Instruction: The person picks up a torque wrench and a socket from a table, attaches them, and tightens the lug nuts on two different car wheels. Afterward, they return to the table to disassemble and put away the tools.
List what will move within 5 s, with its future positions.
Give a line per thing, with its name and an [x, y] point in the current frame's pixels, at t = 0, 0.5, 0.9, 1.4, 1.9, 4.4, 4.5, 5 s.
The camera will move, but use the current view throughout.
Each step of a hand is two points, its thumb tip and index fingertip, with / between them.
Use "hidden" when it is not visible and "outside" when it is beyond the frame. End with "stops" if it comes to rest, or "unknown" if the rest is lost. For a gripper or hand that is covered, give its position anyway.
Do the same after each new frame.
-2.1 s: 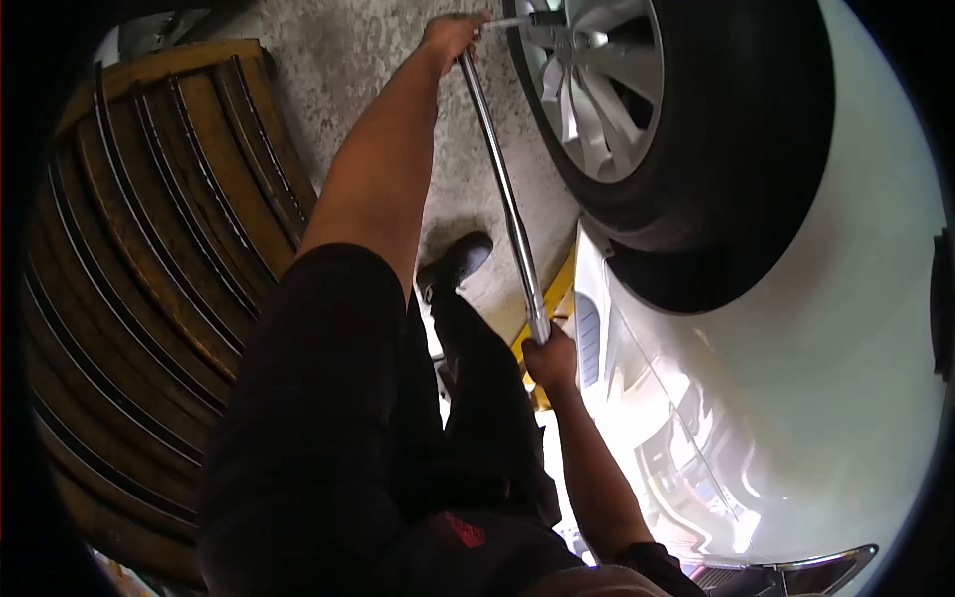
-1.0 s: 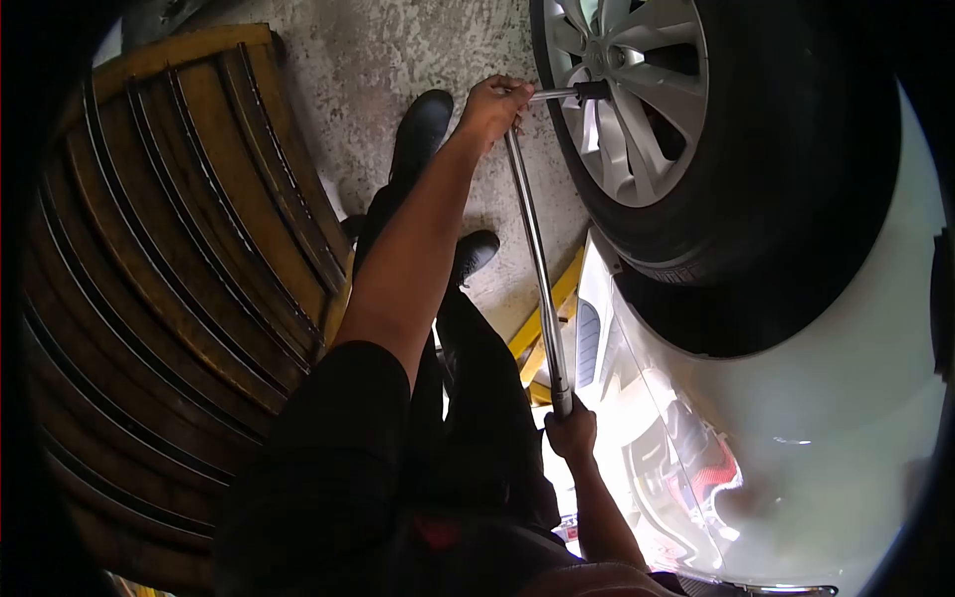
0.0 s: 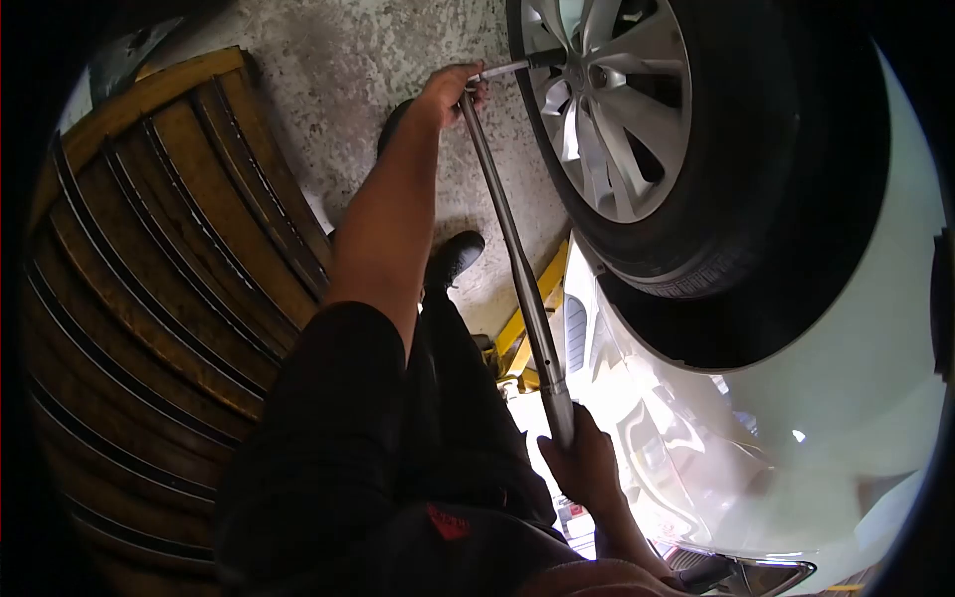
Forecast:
chrome torque wrench with socket: [513, 249] [500, 212] [494, 203] [501, 278] [513, 257] outside outside [369, 594]
left hand: [480, 61]/[484, 68] [490, 55]/[482, 55] [489, 51]/[484, 51] [460, 99]/[464, 104] [494, 87]/[495, 90] unknown
right hand: [542, 434]/[565, 404] [515, 327]/[524, 329] [505, 303]/[517, 306] [534, 414]/[554, 411] [534, 386]/[547, 385] outside outside outside

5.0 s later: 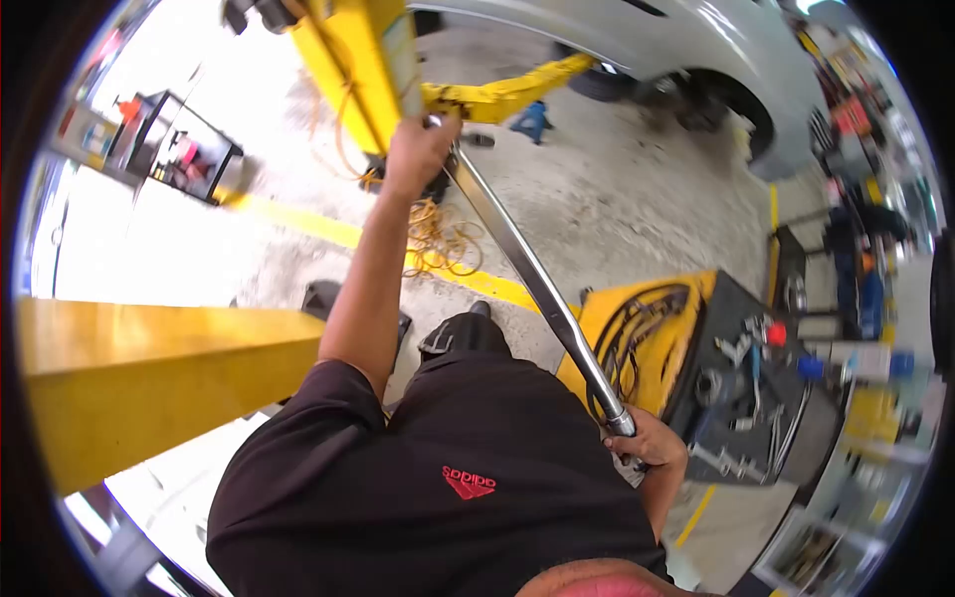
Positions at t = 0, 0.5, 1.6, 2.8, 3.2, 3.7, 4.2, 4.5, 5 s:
chrome torque wrench with socket: [537, 284] [417, 224] [174, 197] [97, 276] [96, 283] [106, 289] [115, 292] stops
left hand: [454, 120]/[443, 129] [302, 223]/[306, 239] [135, 231]/[142, 240] [114, 317]/[115, 312] [120, 302]/[122, 302] [135, 305]/[138, 307] stops
right hand: [603, 443]/[603, 420] [561, 234]/[560, 229] [222, 154]/[227, 151] [86, 240]/[86, 241] [79, 274]/[81, 277] [84, 279]/[88, 285] [96, 279]/[96, 281] [100, 281]/[98, 281] [106, 279]/[104, 280]

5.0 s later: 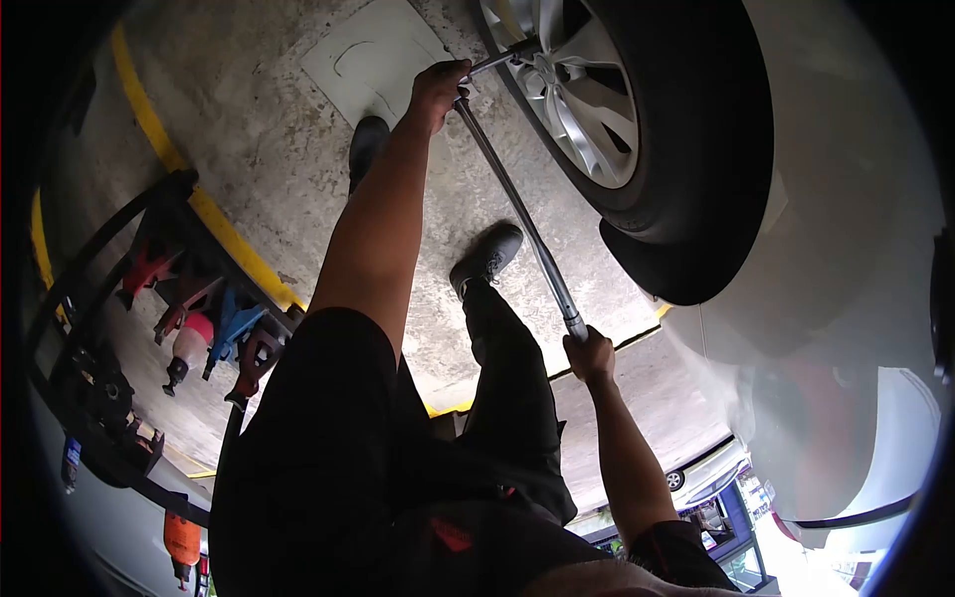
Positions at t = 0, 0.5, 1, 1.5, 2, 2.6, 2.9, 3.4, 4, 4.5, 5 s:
chrome torque wrench with socket: [524, 216] [543, 272] [534, 245] [556, 262] [537, 239] [526, 222] [529, 234] [502, 205] [517, 207] [518, 248] [503, 210]
left hand: [468, 61]/[469, 62] [479, 95]/[484, 104] [492, 93]/[492, 96] [487, 80]/[489, 91] [487, 86]/[489, 91] [494, 84]/[488, 91] [492, 103]/[488, 106] [464, 76]/[467, 84] [463, 66]/[463, 76] [500, 164]/[489, 166] [507, 161]/[483, 155]
right hand: [569, 334]/[580, 340] [595, 447]/[614, 447] [572, 361]/[583, 355] [614, 424]/[630, 417] [580, 353]/[590, 357] [555, 301]/[567, 307] [573, 339]/[582, 338] [554, 398]/[585, 389] [580, 379]/[600, 372] [562, 374]/[575, 366] [542, 308]/[551, 312]

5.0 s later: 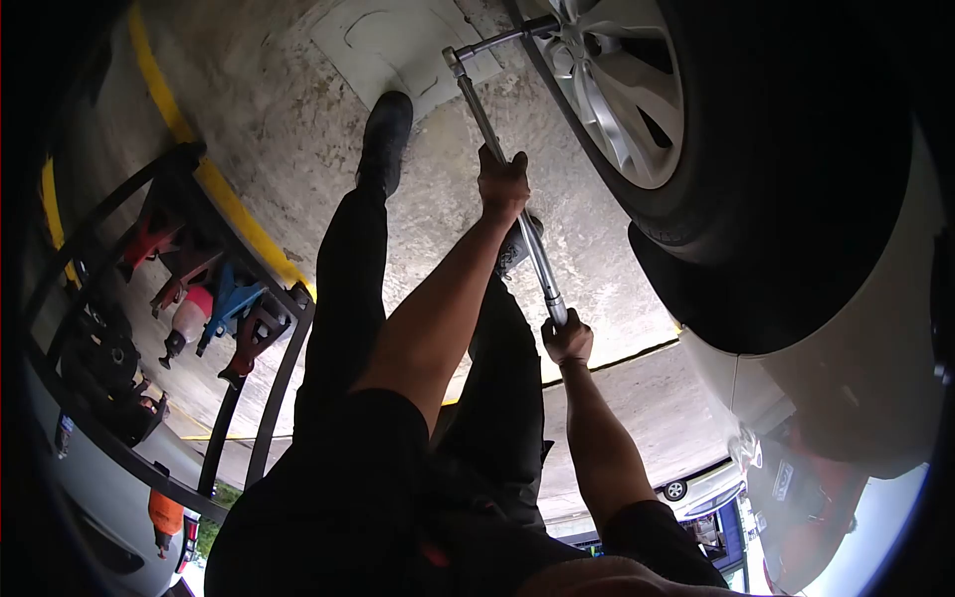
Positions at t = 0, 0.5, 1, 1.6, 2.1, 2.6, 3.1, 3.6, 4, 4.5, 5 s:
chrome torque wrench with socket: [515, 201] [543, 222] [534, 205] [533, 198] [529, 282] [556, 255] [548, 250] [544, 238] [530, 258] [526, 240] [541, 232]
left hand: [521, 145]/[495, 136] [481, 37]/[480, 46] [487, 31]/[483, 39] [490, 39]/[486, 43] [485, 99]/[487, 105] [515, 85]/[514, 88] [512, 86]/[513, 89] [524, 107]/[517, 104] [481, 87]/[480, 91] [496, 61]/[499, 67] [501, 66]/[501, 72]
right hand: [552, 315]/[562, 321] [592, 452]/[628, 407] [581, 355]/[594, 368] [567, 314]/[579, 322] [572, 458]/[592, 459] [595, 388]/[602, 390] [578, 353]/[590, 364] [570, 325]/[582, 329] [575, 413]/[593, 402] [564, 421]/[582, 411] [578, 364]/[590, 371]

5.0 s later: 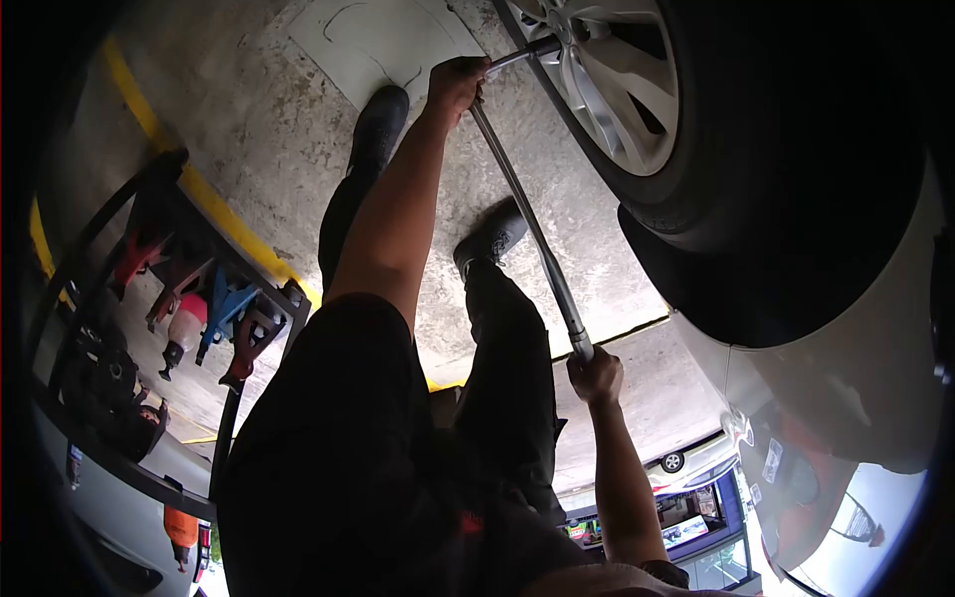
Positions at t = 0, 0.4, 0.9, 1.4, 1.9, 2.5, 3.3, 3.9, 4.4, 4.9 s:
chrome torque wrench with socket: [534, 224] [528, 208] [517, 252] [440, 487] [531, 514] [635, 497] [762, 452] [838, 397] [884, 347] [929, 285]
left hand: [489, 57]/[488, 63] [494, 66]/[491, 67] [462, 88]/[457, 93] [379, 379]/[369, 383] [591, 484]/[582, 469] [702, 461]/[697, 455] [795, 432]/[791, 428] [866, 379]/[864, 377] [900, 331]/[897, 329] unknown
right hand: [575, 350]/[586, 356] [560, 298]/[570, 304] [562, 363]/[569, 361] [481, 534]/[486, 521] [500, 536]/[502, 529] [590, 525]/[589, 519] [737, 471]/[737, 466] [811, 416]/[811, 411] [872, 362]/[872, 358] [917, 304]/[917, 299]

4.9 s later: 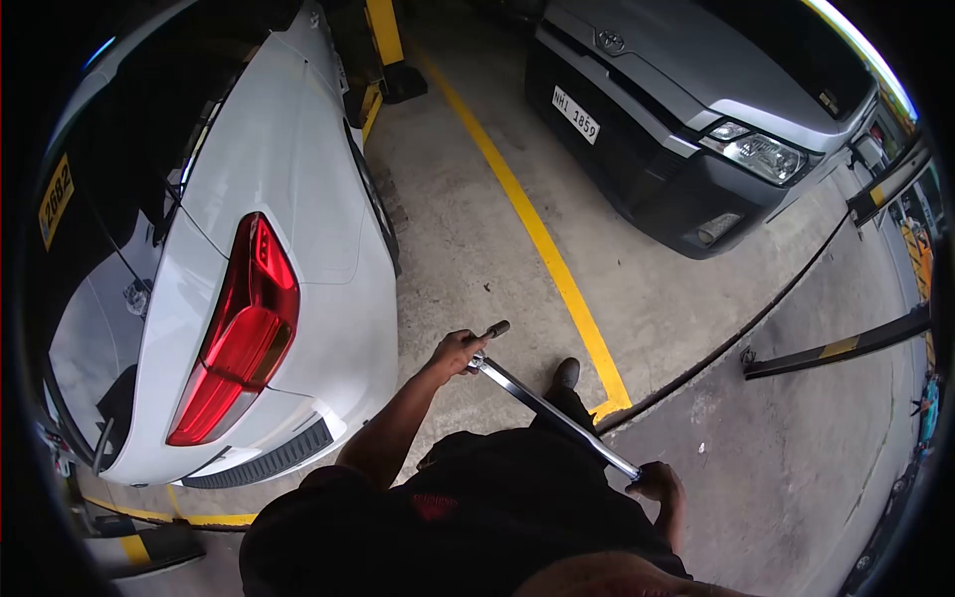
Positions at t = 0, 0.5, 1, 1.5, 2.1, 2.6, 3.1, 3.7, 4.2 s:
chrome torque wrench with socket: [555, 415] [527, 178] [483, 92] [455, 79] [387, 123] [376, 122] [386, 141] [389, 149] [390, 148]
left hand: [484, 337]/[478, 346] [431, 179]/[438, 194] [415, 128]/[416, 136] [438, 135]/[444, 135] [404, 183]/[400, 189] [394, 179]/[393, 184] stops
right hand: [628, 488]/[637, 477] [611, 176]/[611, 170] [535, 62]/[532, 64] [465, 39]/[462, 45] [377, 75]/[371, 91] [363, 82]/[358, 92] [376, 104]/[372, 106] [382, 121]/[378, 120] [383, 119]/[378, 119]

